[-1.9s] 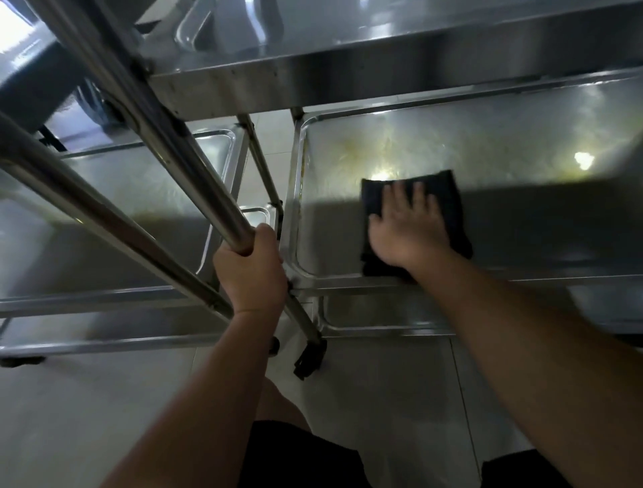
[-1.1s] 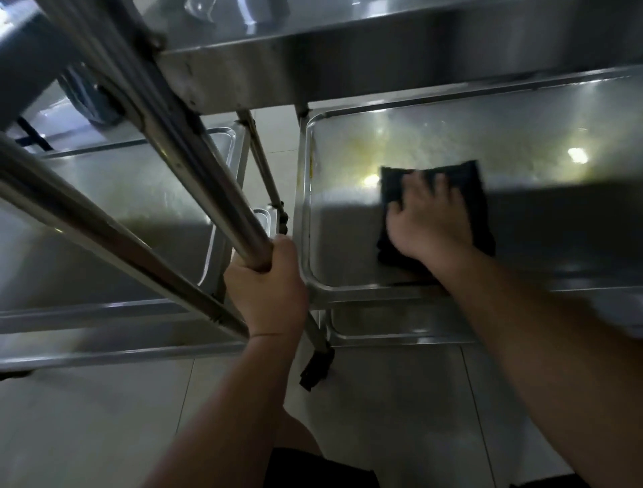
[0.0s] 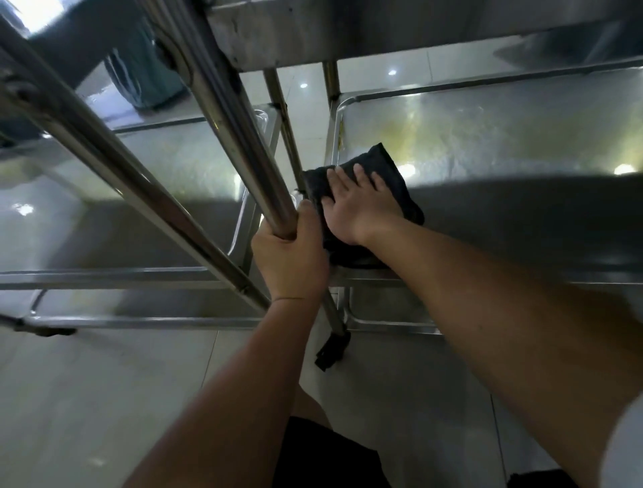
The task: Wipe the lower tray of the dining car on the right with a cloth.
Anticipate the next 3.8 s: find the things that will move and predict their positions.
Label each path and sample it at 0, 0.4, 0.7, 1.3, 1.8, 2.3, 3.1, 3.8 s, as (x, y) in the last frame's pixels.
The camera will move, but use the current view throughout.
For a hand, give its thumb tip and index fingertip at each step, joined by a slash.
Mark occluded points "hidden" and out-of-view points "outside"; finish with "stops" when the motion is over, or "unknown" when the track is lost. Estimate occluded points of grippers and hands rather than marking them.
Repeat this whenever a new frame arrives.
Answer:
dark folded cloth: (362, 203) (409, 253) (386, 239) (462, 243) (566, 239) outside outside outside
left hand: (303, 204)/(307, 238) (300, 203)/(306, 237) (298, 205)/(304, 234) (311, 221)/(304, 236) (490, 292)/(480, 270) (622, 229)/(589, 208) (641, 236)/(595, 203) (637, 233)/(594, 201)
right hand: (325, 195)/(332, 170) (392, 285)/(357, 255) (347, 232)/(346, 201) (423, 240)/(413, 204) (525, 229)/(514, 192) outside outside outside/(625, 147)

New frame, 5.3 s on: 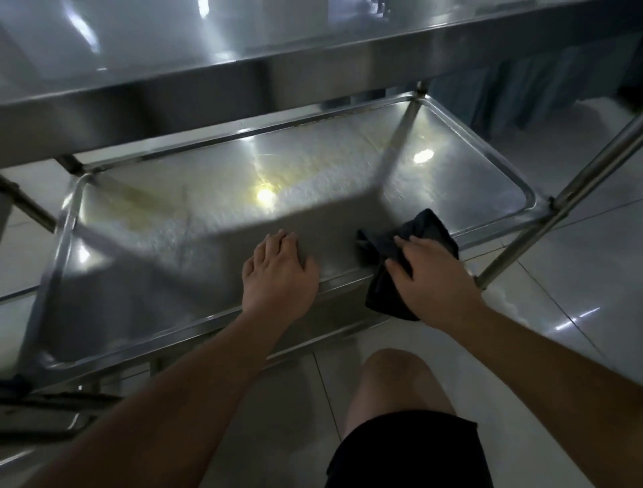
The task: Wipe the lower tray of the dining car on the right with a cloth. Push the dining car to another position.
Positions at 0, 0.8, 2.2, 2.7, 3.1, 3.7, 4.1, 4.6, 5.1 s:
dark folded cloth: (406, 262) (268, 286) (208, 305) (204, 321) (251, 405) hidden hidden hidden hidden
left hand: (310, 255)/(294, 233) (92, 322)/(86, 307) (96, 329)/(68, 304) (94, 325)/(78, 299) (72, 438)/(91, 389) unknown
right hand: (391, 258)/(400, 240) (237, 288)/(244, 254) (157, 355)/(172, 291) (189, 347)/(171, 328) (228, 432)/(215, 415) unknown

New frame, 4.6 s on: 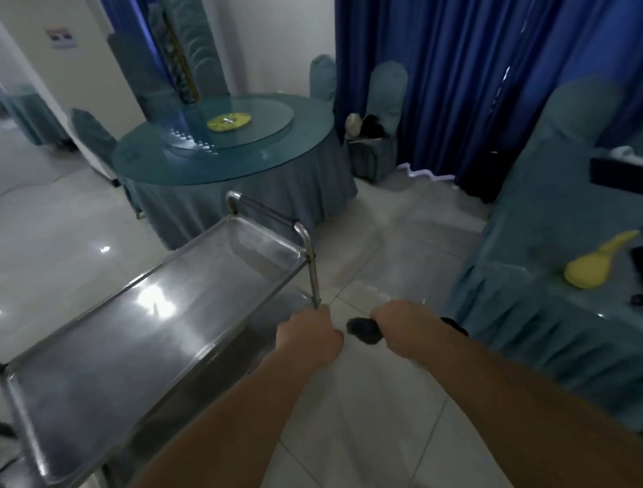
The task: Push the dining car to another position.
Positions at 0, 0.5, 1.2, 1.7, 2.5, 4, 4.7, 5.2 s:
dark folded cloth: (394, 330) (512, 275) (422, 193) (385, 164) (294, 136) (151, 158) (59, 221) (67, 241)
left hand: (335, 330)/(327, 320) (459, 270)/(445, 259) (384, 186)/(378, 181) (351, 163)/(345, 163) (273, 157)/(266, 163) (142, 176)/(137, 183) (64, 225)/(62, 237) (108, 225)/(115, 232)
right hand: (393, 333)/(383, 328) (517, 275)/(506, 276) (426, 194)/(424, 195) (388, 163)/(387, 164) (296, 135)/(294, 136) (155, 155)/(152, 156) (59, 215)/(59, 222) (60, 240)/(65, 241)

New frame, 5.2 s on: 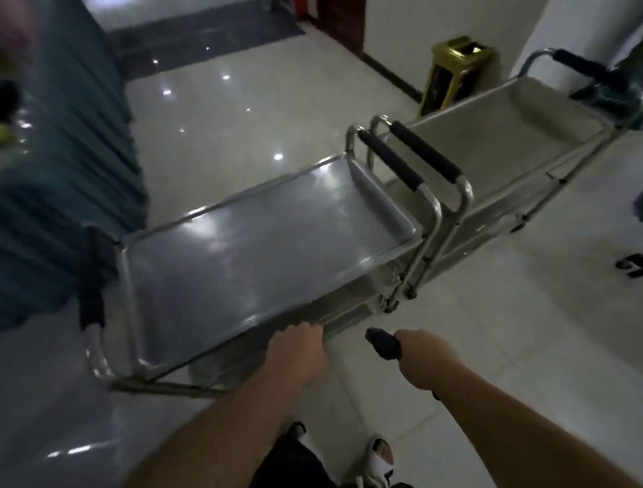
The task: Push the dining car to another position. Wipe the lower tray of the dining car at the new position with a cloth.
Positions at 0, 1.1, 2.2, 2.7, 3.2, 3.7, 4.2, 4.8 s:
dark folded cloth: (395, 351) (267, 383) (235, 349) (217, 324) (216, 310) (206, 353) (243, 355) (247, 350)
left hand: (322, 348)/(315, 340) (214, 433)/(211, 430) (173, 380)/(176, 385) (174, 381)/(176, 390) (177, 382)/(180, 391) (177, 382)/(177, 388) (175, 382)/(176, 385) (218, 373)/(215, 372)
right hand: (407, 355)/(400, 353) (251, 379)/(258, 381) (224, 360)/(216, 347) (200, 334)/(197, 319) (202, 320)/(199, 305) (192, 366)/(183, 350) (231, 369)/(223, 356) (236, 364)/(226, 352)

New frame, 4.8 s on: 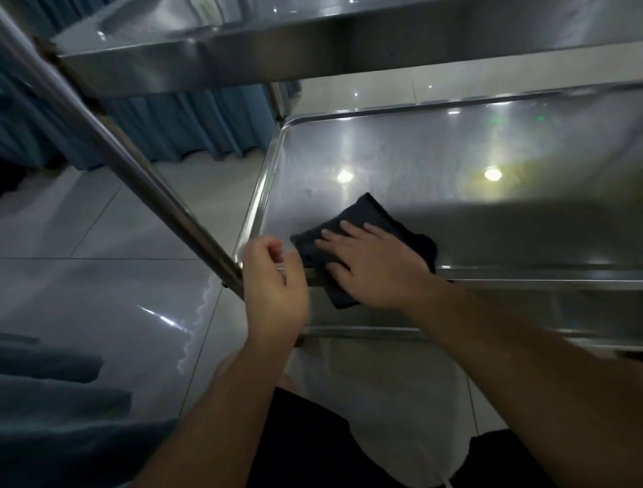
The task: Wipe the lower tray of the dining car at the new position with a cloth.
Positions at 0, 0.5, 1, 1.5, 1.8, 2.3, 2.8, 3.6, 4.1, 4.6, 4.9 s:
dark folded cloth: (362, 249) (445, 253) (391, 255) (631, 250) (521, 260) outside outside outside outside outside outside
left hand: (289, 249)/(284, 243) (273, 222)/(268, 213) (282, 224)/(278, 220) (440, 228)/(417, 207) (434, 228)/(413, 216) (473, 232)/(434, 210) (504, 249)/(460, 217) (487, 257)/(458, 220) (502, 257)/(462, 219) (494, 261)/(453, 231) (499, 257)/(462, 218)
right hand: (330, 259)/(320, 234) (415, 271)/(395, 246) (358, 270)/(347, 238) (590, 254)/(566, 221) (481, 279)/(455, 251) outside outside outside outside outside outside

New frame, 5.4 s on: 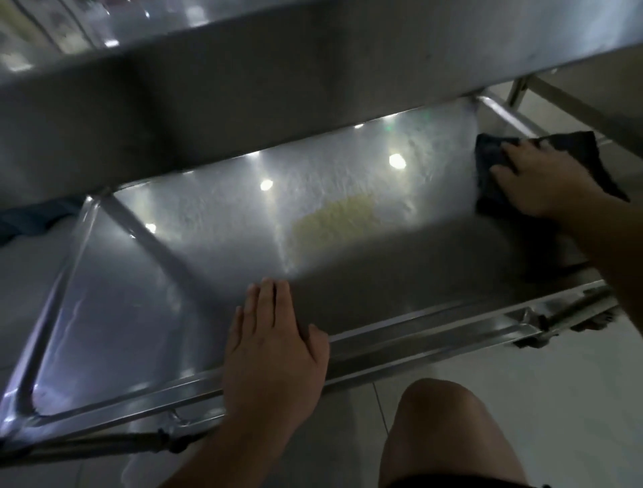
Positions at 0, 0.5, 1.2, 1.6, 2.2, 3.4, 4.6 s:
dark folded cloth: (541, 174) (335, 235) (299, 245) (416, 176) (383, 263) (499, 221) (319, 295)
left hand: (310, 320)/(279, 275) (312, 321)/(281, 278) (229, 314)/(212, 287) (237, 314)/(214, 285) (237, 316)/(217, 290) (243, 319)/(215, 284) (242, 319)/(216, 280)
right hand: (490, 165)/(503, 151) (294, 252)/(290, 218) (251, 261)/(255, 226) (379, 173)/(392, 156) (339, 273)/(340, 231) (452, 212)/(466, 187) (269, 315)/(284, 256)

